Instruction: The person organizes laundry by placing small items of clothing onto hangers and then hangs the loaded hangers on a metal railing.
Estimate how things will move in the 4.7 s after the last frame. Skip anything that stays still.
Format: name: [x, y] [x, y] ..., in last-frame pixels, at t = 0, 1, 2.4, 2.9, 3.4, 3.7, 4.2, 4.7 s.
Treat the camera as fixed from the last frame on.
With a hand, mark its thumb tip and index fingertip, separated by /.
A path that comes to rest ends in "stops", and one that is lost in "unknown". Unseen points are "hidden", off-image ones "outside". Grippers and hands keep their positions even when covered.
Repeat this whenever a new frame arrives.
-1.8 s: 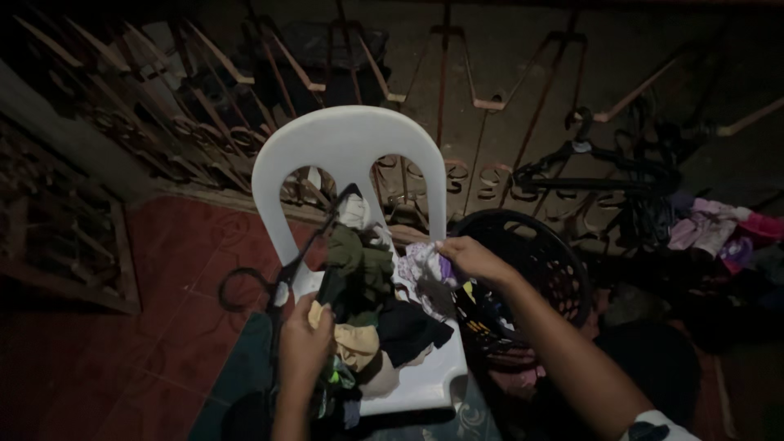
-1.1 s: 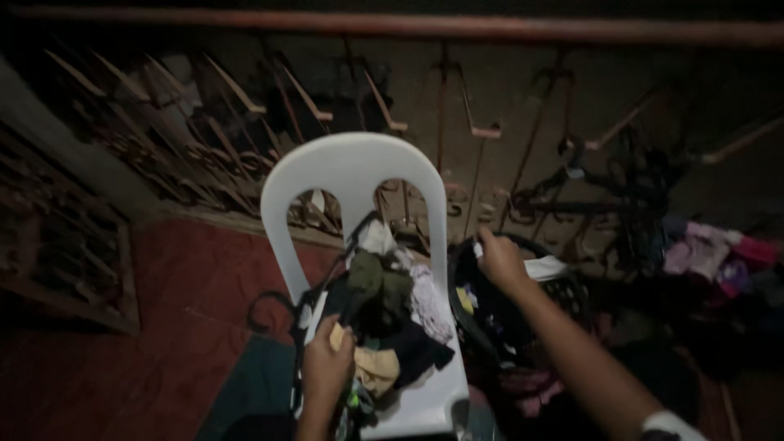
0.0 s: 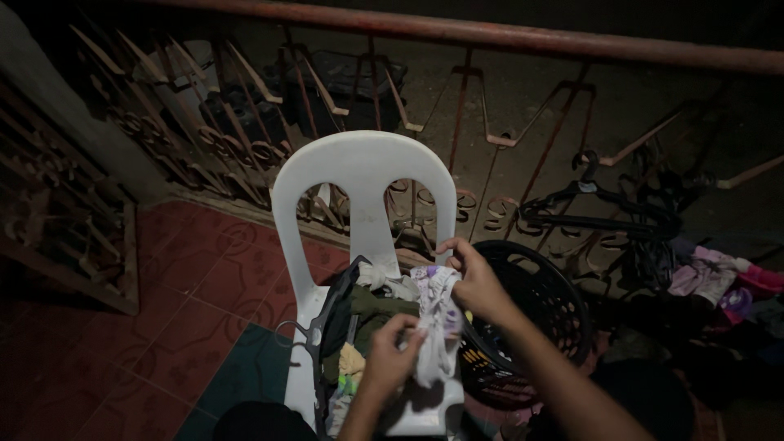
black hanger loaded with small garments: [347, 341] [347, 341] [347, 355] [360, 341] [360, 343] [365, 337] [384, 334] [412, 312]
white underwear with purple print: [436, 325] [383, 322] [366, 330] [368, 332] [373, 333] [384, 332] [405, 329] [430, 319]
left hand: [422, 329]/[418, 321] [353, 289]/[340, 290] [405, 362]/[397, 343] [379, 344]/[391, 335] [390, 345]/[398, 328] [386, 350]/[387, 344] [365, 336]/[366, 347] [367, 315]/[370, 328]
right hand: [431, 281]/[433, 261] [441, 403]/[436, 372] [360, 336]/[362, 331] [372, 323]/[379, 323] [384, 337]/[384, 329] [395, 331]/[398, 328] [416, 345]/[418, 330] [437, 345]/[446, 334]

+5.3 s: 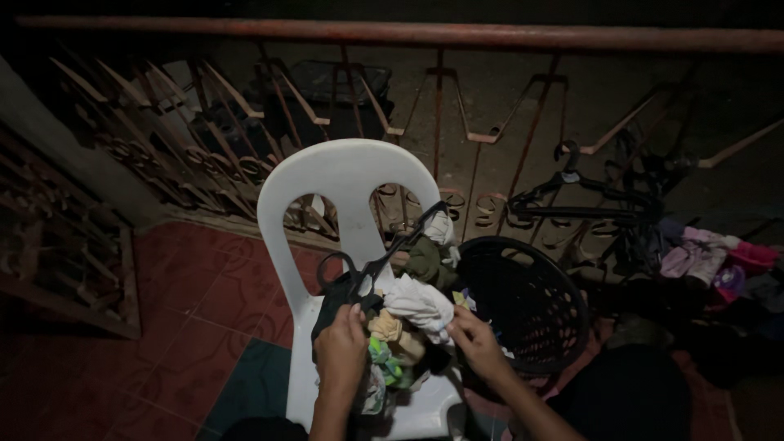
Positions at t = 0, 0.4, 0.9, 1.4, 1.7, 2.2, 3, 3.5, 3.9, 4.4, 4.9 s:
black hanger loaded with small garments: [385, 309] [368, 340] [366, 351] [368, 348] [361, 350] [361, 334] [367, 308] [348, 295] [360, 294] [352, 309] [370, 306]
white underwear with purple print: [419, 304] [380, 325] [369, 332] [389, 337] [371, 337] [375, 336] [391, 309] [373, 297] [378, 297] [362, 324] [390, 315]
left hand: [358, 307]/[360, 320] [339, 329]/[344, 341] [377, 334]/[372, 328] [388, 351]/[380, 339] [395, 368]/[369, 341] [371, 338]/[361, 330] [385, 328]/[375, 309] [362, 312]/[353, 291] [371, 318]/[363, 294] [369, 341]/[363, 309] [383, 329]/[370, 313]
right hand: [450, 325]/[445, 327] [399, 331]/[400, 313] [386, 340]/[385, 319] [428, 348]/[421, 333] [389, 346]/[387, 331] [419, 370]/[425, 368] [409, 331]/[411, 320] [424, 318]/[419, 304] [402, 311]/[404, 304] [427, 289]/[429, 266] [427, 275]/[437, 269]

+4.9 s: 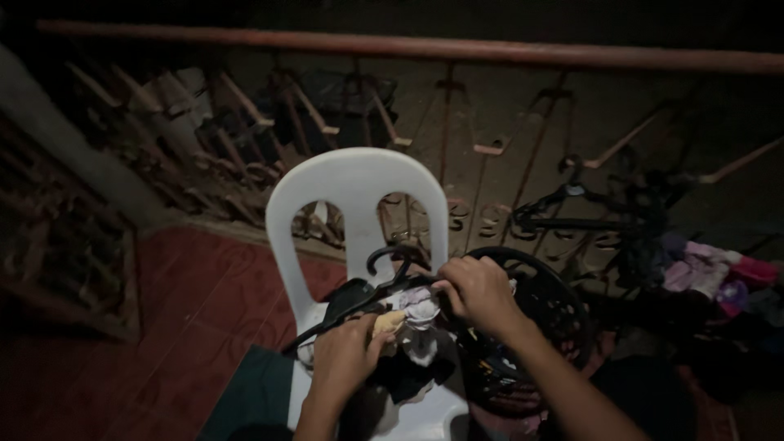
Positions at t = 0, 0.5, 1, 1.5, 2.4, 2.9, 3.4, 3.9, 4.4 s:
black hanger loaded with small garments: [398, 312] [400, 337] [547, 275] [555, 238] [585, 244] [592, 258] outside stops
white underwear with purple print: [420, 321] [412, 362] [554, 312] [570, 267] [592, 274] [586, 291] [772, 273] stops
left hand: [390, 338]/[378, 322] [382, 376]/[368, 353] [423, 424]/[420, 400] [391, 431]/[387, 412] [383, 425]/[382, 405] [386, 419]/[386, 397] [418, 404]/[418, 382] [404, 365]/[393, 350] [422, 345]/[411, 322]
right hand: [436, 285]/[446, 279] [398, 315]/[403, 268] [566, 241]/[565, 198] [572, 199]/[560, 174] [575, 207]/[563, 183] [612, 250]/[611, 208] [524, 360]/[519, 354] [464, 362]/[467, 365] [536, 337]/[533, 335]

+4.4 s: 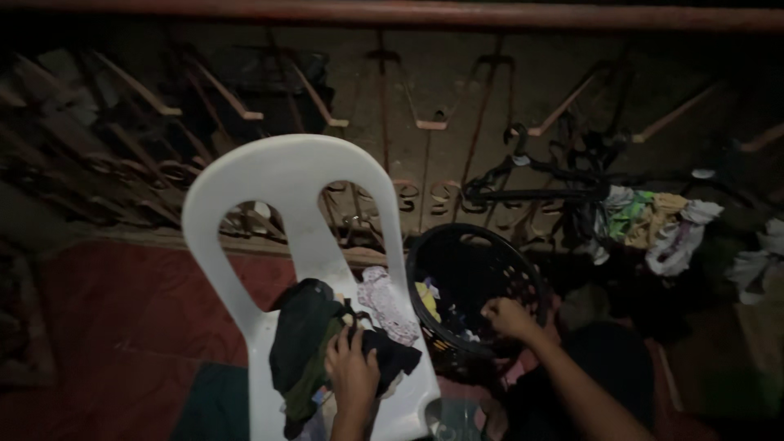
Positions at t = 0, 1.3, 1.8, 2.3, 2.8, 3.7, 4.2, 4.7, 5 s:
black plastic hanger with white label: [529, 179] [495, 143] [503, 141] [488, 143] [489, 140] [485, 129] [515, 106] [473, 152] [530, 149]
dark green underwear: [300, 328] [300, 328] [291, 336] [285, 324] [361, 281] [415, 256] [406, 272] [476, 257] [516, 255]
left hand: [372, 354]/[357, 332] [378, 344]/[367, 321] [308, 364]/[293, 349] [284, 335]/[267, 336] [321, 244]/[315, 253] [384, 243]/[383, 218] [379, 257]/[385, 242] [452, 247]/[448, 222] [476, 242]/[470, 208]
right hand: [486, 315]/[484, 314] [560, 129]/[562, 126] [571, 140]/[578, 137] [560, 138]/[562, 133] [569, 125]/[573, 123] [575, 119]/[581, 125] [606, 140]/[604, 139] [577, 219]/[574, 208] [546, 271]/[552, 251]

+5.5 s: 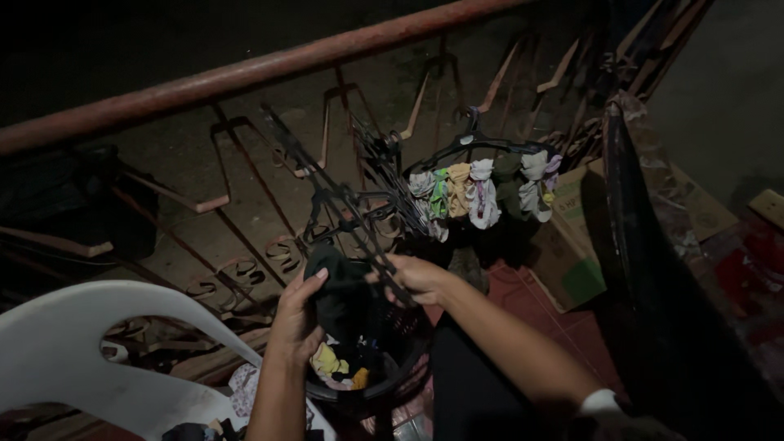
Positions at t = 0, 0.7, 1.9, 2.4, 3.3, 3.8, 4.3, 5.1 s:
black plastic hanger with white label: [337, 202] [331, 212] [178, 365] outside outside outside outside outside
dark green underwear: [343, 294] [331, 319] outside [263, 380] outside outside outside outside
left hand: [325, 270]/[333, 253] [306, 287]/[318, 282] outside/[166, 429] outside outside outside outside outside
right hand: [383, 276]/[373, 265] [376, 297]/[369, 289] [292, 360]/[271, 371] [274, 378]/[248, 371] [245, 425]/[252, 400] outside outside outside/[294, 439]

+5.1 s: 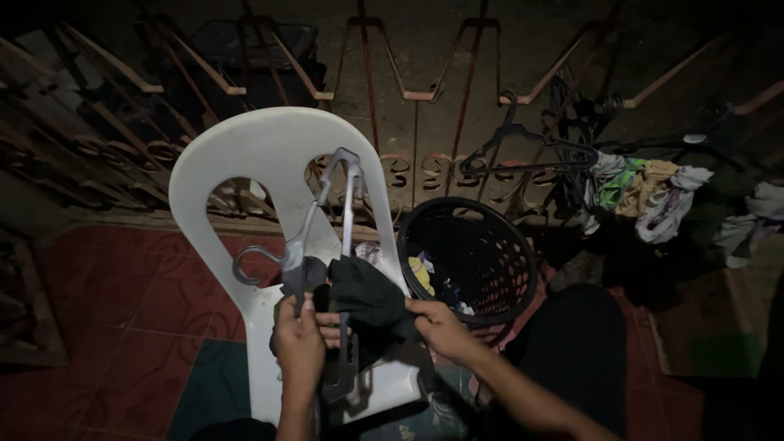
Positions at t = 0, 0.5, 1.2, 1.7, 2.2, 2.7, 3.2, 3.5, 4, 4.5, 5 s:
black plastic hanger with white label: [320, 267] [336, 246] [354, 239] [361, 233] [353, 236] [363, 241] [368, 238] [375, 234] [387, 239] [384, 243] [356, 230]
dark green underwear: [368, 296] [374, 295] [368, 291] [374, 286] [372, 307] [378, 305] [383, 314] [387, 313] [395, 298] [396, 320] [371, 345]
left hand: [309, 301]/[313, 293] [319, 287]/[325, 281] [335, 283]/[337, 276] [342, 275]/[342, 268] [335, 273]/[328, 264] [342, 272]/[333, 262] [344, 274]/[335, 260] [348, 270]/[340, 257] [354, 275]/[345, 261] [359, 276]/[352, 264] [335, 262]/[336, 253]
right hand: [417, 324]/[395, 310] [417, 333]/[399, 320] [370, 308]/[378, 275] [367, 310]/[386, 271] [391, 320]/[376, 301] [379, 331]/[380, 296] [390, 335]/[378, 315] [393, 334]/[379, 305] [403, 307]/[395, 303] [409, 344]/[417, 339] [386, 382]/[387, 363]

